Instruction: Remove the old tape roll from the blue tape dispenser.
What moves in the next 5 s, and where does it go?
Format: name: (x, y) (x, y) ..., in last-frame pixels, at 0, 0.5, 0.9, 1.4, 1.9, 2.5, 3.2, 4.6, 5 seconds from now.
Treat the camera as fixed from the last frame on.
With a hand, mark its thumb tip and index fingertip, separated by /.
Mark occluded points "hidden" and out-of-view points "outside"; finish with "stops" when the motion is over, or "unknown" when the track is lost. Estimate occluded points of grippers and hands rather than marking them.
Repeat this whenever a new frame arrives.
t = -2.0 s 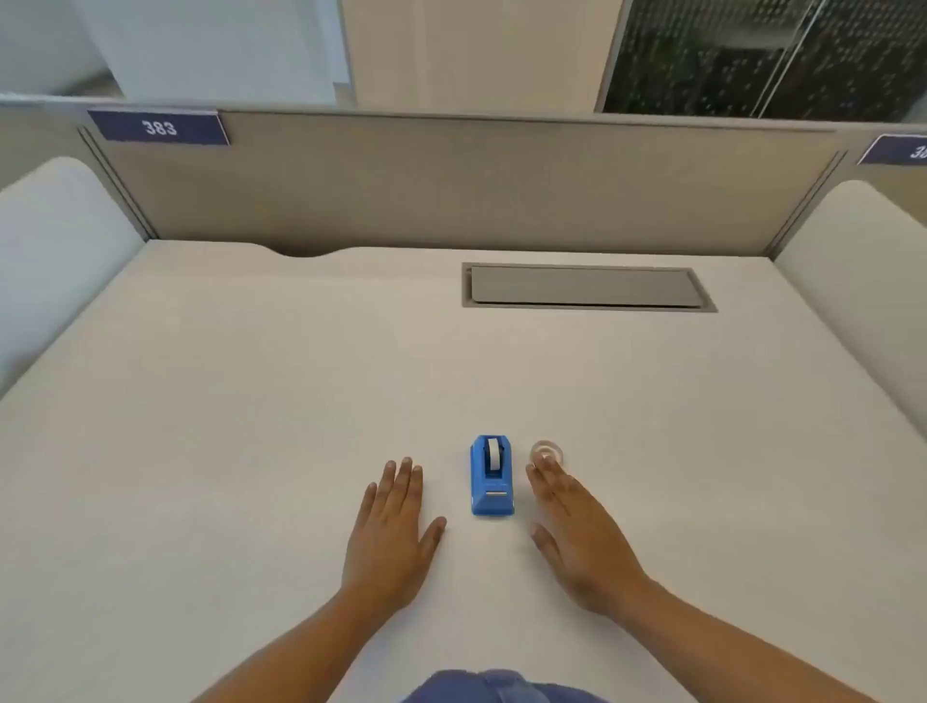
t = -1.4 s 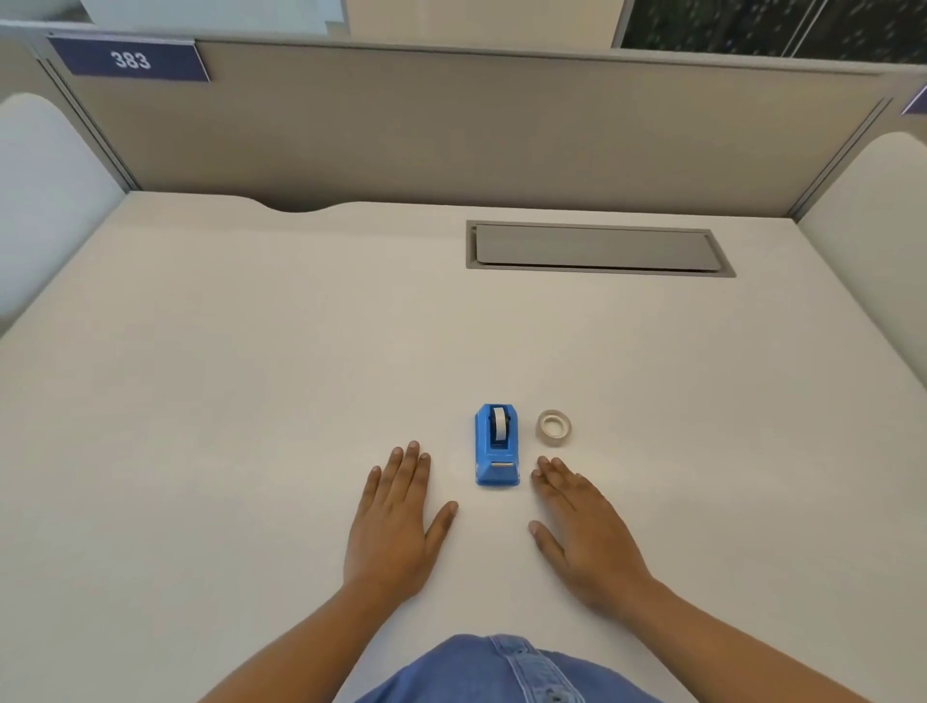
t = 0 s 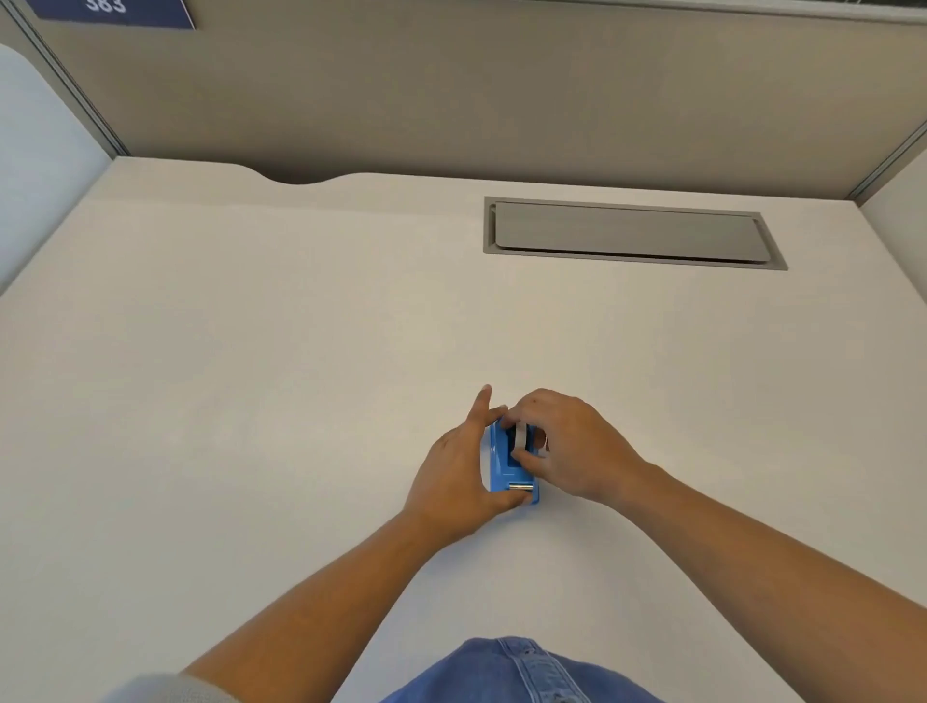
black tape spindle: (520, 438) (521, 439) (521, 434) (522, 431) (515, 430) (515, 431) (514, 430) (506, 411) (538, 447)
left hand: (535, 492)/(488, 384) (537, 490)/(487, 389) (537, 488)/(488, 385) (537, 484)/(487, 385) (542, 485)/(490, 390) (541, 484)/(492, 388) (544, 489)/(491, 389) (532, 491)/(498, 408) (530, 496)/(491, 384)
right hand: (518, 454)/(502, 429) (520, 448)/(505, 435) (524, 450)/(517, 442) (526, 454)/(507, 433) (510, 439)/(513, 430) (510, 440)/(511, 431) (514, 435)/(514, 432) (510, 431)/(524, 429) (535, 463)/(544, 455)

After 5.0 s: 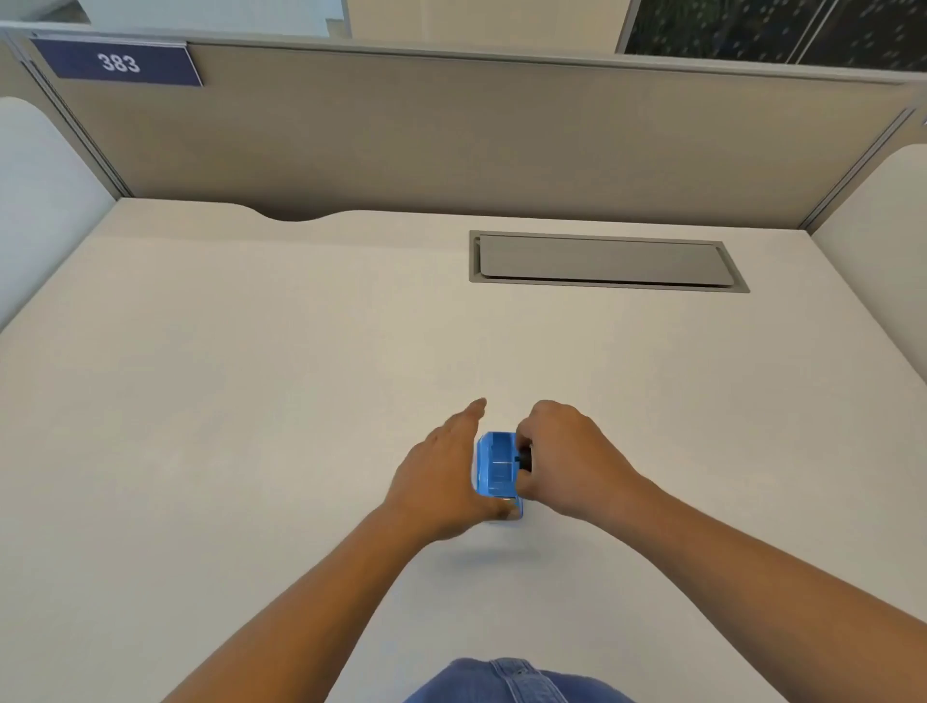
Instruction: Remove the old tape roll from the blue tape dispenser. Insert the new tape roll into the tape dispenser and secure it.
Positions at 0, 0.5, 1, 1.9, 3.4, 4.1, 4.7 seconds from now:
white tape roll: hidden hidden (535, 523) (532, 506) (492, 523) (511, 508) (569, 494)
black tape spindle: (524, 458) (518, 496) (520, 517) (530, 510) (530, 504) (507, 459) (485, 441)
left hand: (518, 505)/(479, 400) (535, 511)/(529, 501) (532, 531)/(527, 503) (545, 541)/(538, 496) (557, 508)/(559, 492) (503, 447)/(521, 451) (471, 430)/(494, 426)
right hand: (522, 473)/(530, 465) (523, 528)/(505, 478) (521, 558)/(512, 497) (540, 531)/(548, 522) (547, 510)/(548, 499) (497, 538)/(511, 487) (561, 511)/(578, 494)

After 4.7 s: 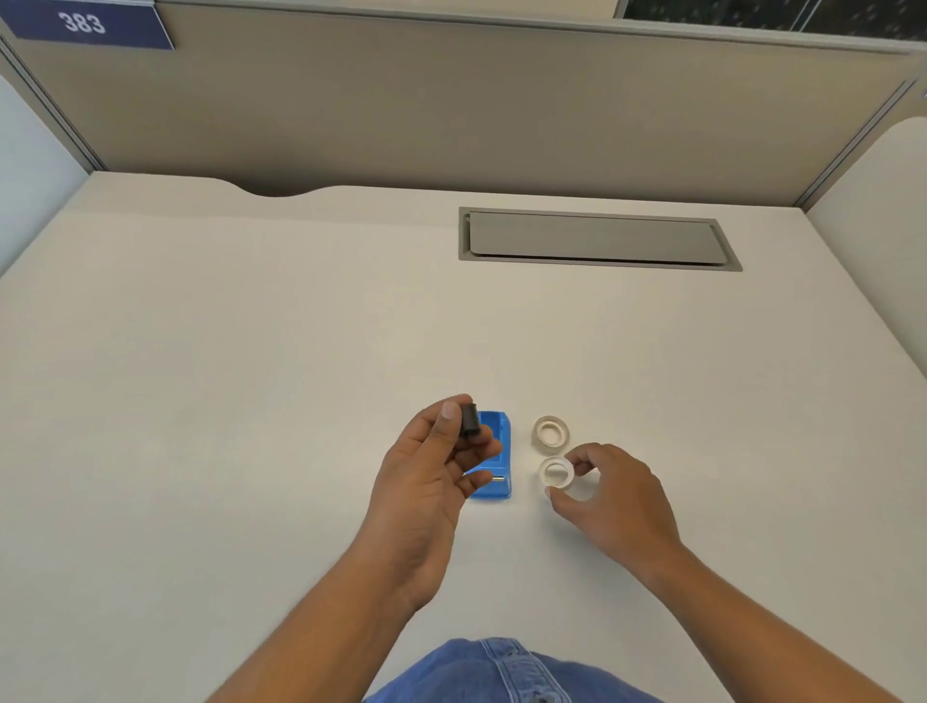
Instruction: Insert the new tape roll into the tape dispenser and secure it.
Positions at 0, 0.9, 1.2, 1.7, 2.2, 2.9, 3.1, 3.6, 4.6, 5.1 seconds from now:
clear tape roll: (550, 433) (548, 433) (549, 410) (526, 482) (511, 515) (497, 503) (494, 485) (492, 437) (487, 419) (489, 417)
black tape spindle: (469, 419) (464, 424) (454, 415) (497, 467) (499, 486) (495, 484) (493, 472) (497, 439) (489, 427) (494, 425)
left hand: (454, 408)/(479, 404) (462, 423)/(455, 402) (452, 423)/(457, 397) (498, 491)/(496, 445) (489, 499)/(485, 454) (484, 485)/(490, 485) (478, 473)/(487, 473) (482, 435)/(488, 438) (473, 423)/(479, 423) (487, 454)/(482, 400)
right hand: (549, 489)/(566, 472) (542, 449)/(536, 411) (539, 426)/(542, 391) (529, 496)/(522, 437) (515, 515)/(510, 446) (502, 515)/(500, 447) (515, 484)/(503, 444) (506, 454)/(498, 427) (495, 435)/(488, 415) (498, 436)/(491, 419)

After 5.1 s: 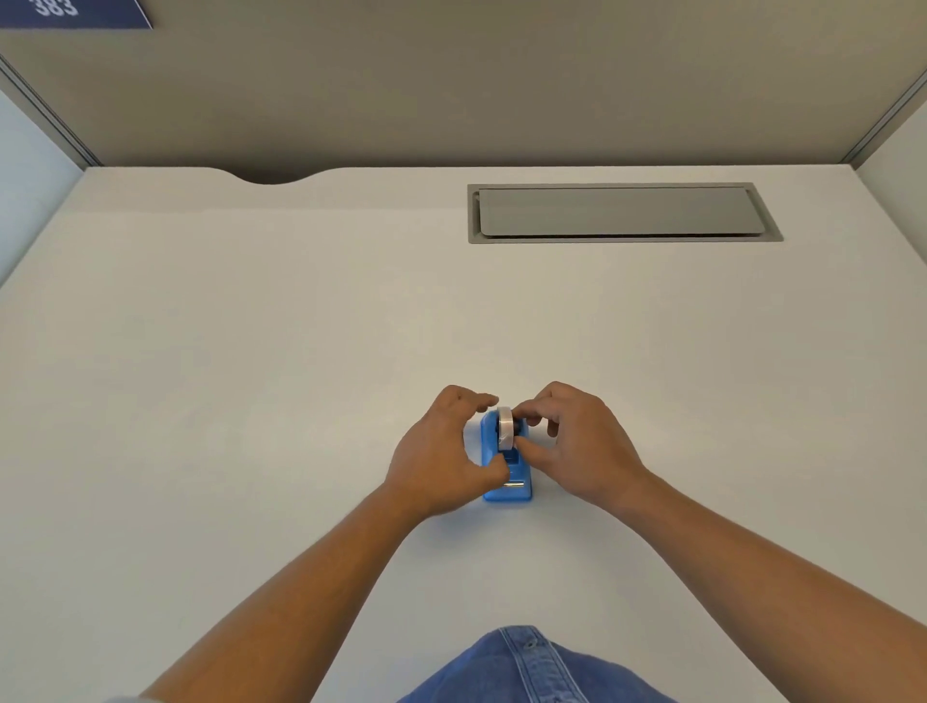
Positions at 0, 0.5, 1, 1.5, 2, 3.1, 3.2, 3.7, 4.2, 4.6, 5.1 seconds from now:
left hand: (505, 461)/(498, 401) (514, 495)/(497, 407) (512, 497)/(497, 407) (512, 499)/(496, 407) (513, 495)/(513, 410) (515, 493)/(509, 411) (516, 492)/(501, 409) (514, 499)/(493, 404) (519, 502)/(493, 405) (513, 499)/(493, 404) (503, 499)/(492, 404)
right hand: (516, 439)/(508, 421) (513, 440)/(511, 426) (513, 436)/(508, 425) (517, 440)/(513, 427) (524, 455)/(514, 431) (512, 476)/(509, 472) (512, 483)/(509, 479) (512, 504)/(514, 501) (507, 526)/(509, 521) (507, 535)/(511, 527) (515, 519)/(517, 517)

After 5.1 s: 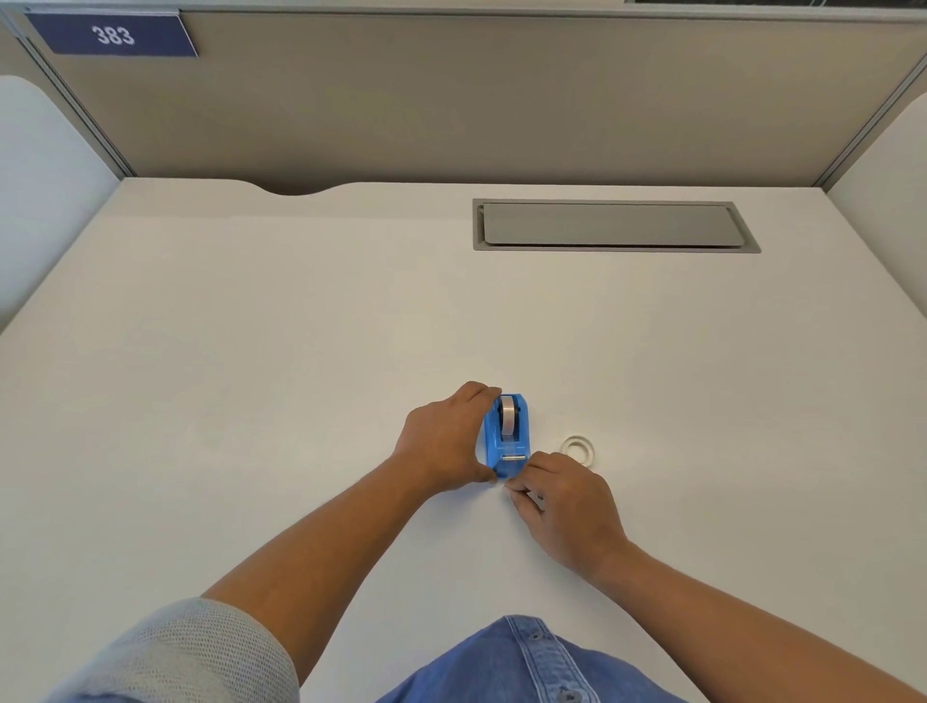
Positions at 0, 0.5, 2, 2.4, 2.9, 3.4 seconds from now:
left hand: (504, 472)/(495, 387) (505, 470)/(496, 386) (469, 465)/(446, 402) (465, 464)/(435, 415) (465, 462)/(442, 414) (458, 449)/(441, 401)
right hand: (515, 490)/(517, 487) (513, 498)/(521, 488) (549, 477)/(552, 448) (548, 472)/(559, 422) (547, 470)/(559, 418) (551, 459)/(559, 408)

